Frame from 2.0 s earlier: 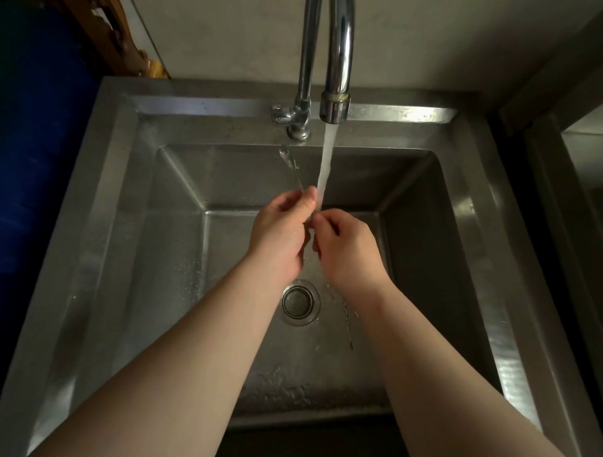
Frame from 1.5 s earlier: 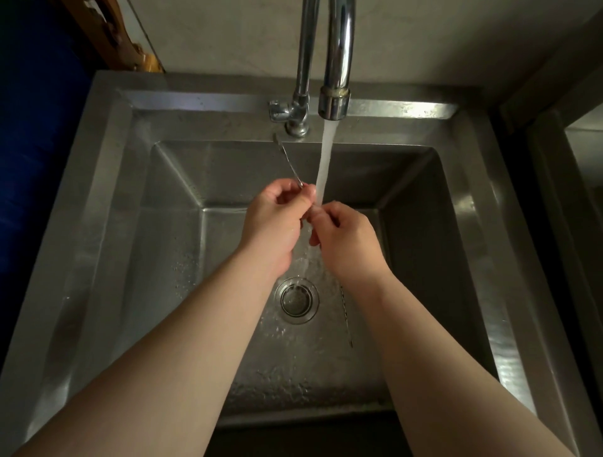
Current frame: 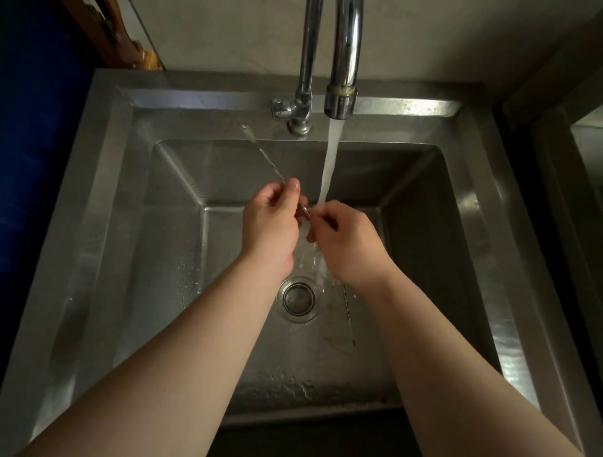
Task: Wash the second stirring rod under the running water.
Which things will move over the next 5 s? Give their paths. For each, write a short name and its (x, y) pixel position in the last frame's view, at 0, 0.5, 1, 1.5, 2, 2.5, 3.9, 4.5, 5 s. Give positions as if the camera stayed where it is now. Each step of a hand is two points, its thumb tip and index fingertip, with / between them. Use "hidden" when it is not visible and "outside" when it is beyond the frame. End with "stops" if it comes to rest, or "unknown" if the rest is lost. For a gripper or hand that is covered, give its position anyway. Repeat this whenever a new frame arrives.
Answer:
twisted metal stirring rod: (300, 204) (289, 188) (293, 184) (292, 149) (298, 182) (310, 220) (307, 245) (317, 291) (321, 289)
left hand: (294, 183)/(300, 190) (305, 193)/(302, 182) (302, 189)/(307, 184) (298, 171)/(309, 170) (312, 205)/(316, 200) (318, 178)/(333, 179) (306, 205)/(310, 202) (287, 266)/(291, 262) (269, 221)/(275, 217)
right hand: (315, 216)/(310, 232) (317, 215)/(315, 231) (319, 243)/(316, 248) (309, 229)/(307, 234) (301, 232)/(298, 229) (304, 272)/(307, 276) (300, 249)/(300, 258) (322, 297)/(317, 298) (326, 294)/(323, 297)

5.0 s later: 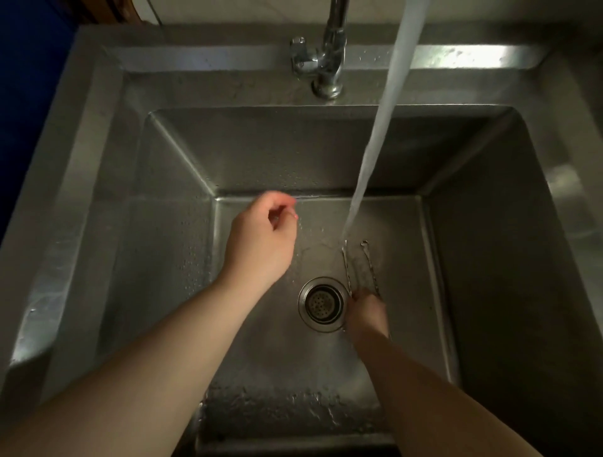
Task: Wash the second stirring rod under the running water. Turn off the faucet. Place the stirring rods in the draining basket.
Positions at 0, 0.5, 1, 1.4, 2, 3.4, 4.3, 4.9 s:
twisted metal stirring rod: (351, 294) (353, 290) (353, 290) (353, 290) (353, 290) (364, 294) (360, 299) (427, 311)
twisted metal stirring rod: (379, 293) (379, 293) (379, 293) (379, 293) (379, 293) (379, 293) (382, 308) (502, 316)
chrome faucet handle: (301, 57) (301, 57) (301, 60) (299, 50) (299, 53) (305, 71) stops
left hand: (289, 209)/(296, 204) (294, 51)/(287, 40) (294, 49)/(301, 46) (294, 42)/(302, 39) (293, 26)/(299, 40) (360, 288)/(355, 295) (353, 300)/(349, 305) (361, 291)/(362, 302)
right hand: (356, 299)/(353, 302) (348, 299)/(340, 299) (331, 357)/(332, 351) (334, 312)/(333, 308) (343, 283)/(338, 280) (388, 305)/(384, 309) (378, 318)/(377, 317) (416, 320)/(422, 322)

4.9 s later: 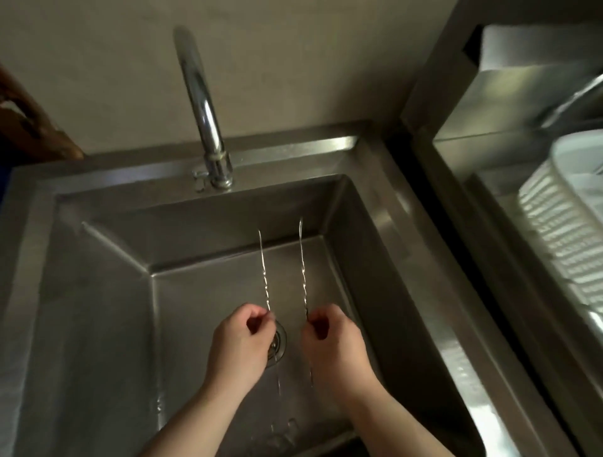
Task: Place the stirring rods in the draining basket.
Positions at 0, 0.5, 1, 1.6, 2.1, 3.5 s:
twisted metal stirring rod: (269, 311) outside outside outside outside outside
left hand: (270, 317)/(270, 324) (448, 281)/(436, 311) outside outside outside outside
right hand: (305, 325)/(305, 325) (550, 338)/(599, 351) outside outside outside outside

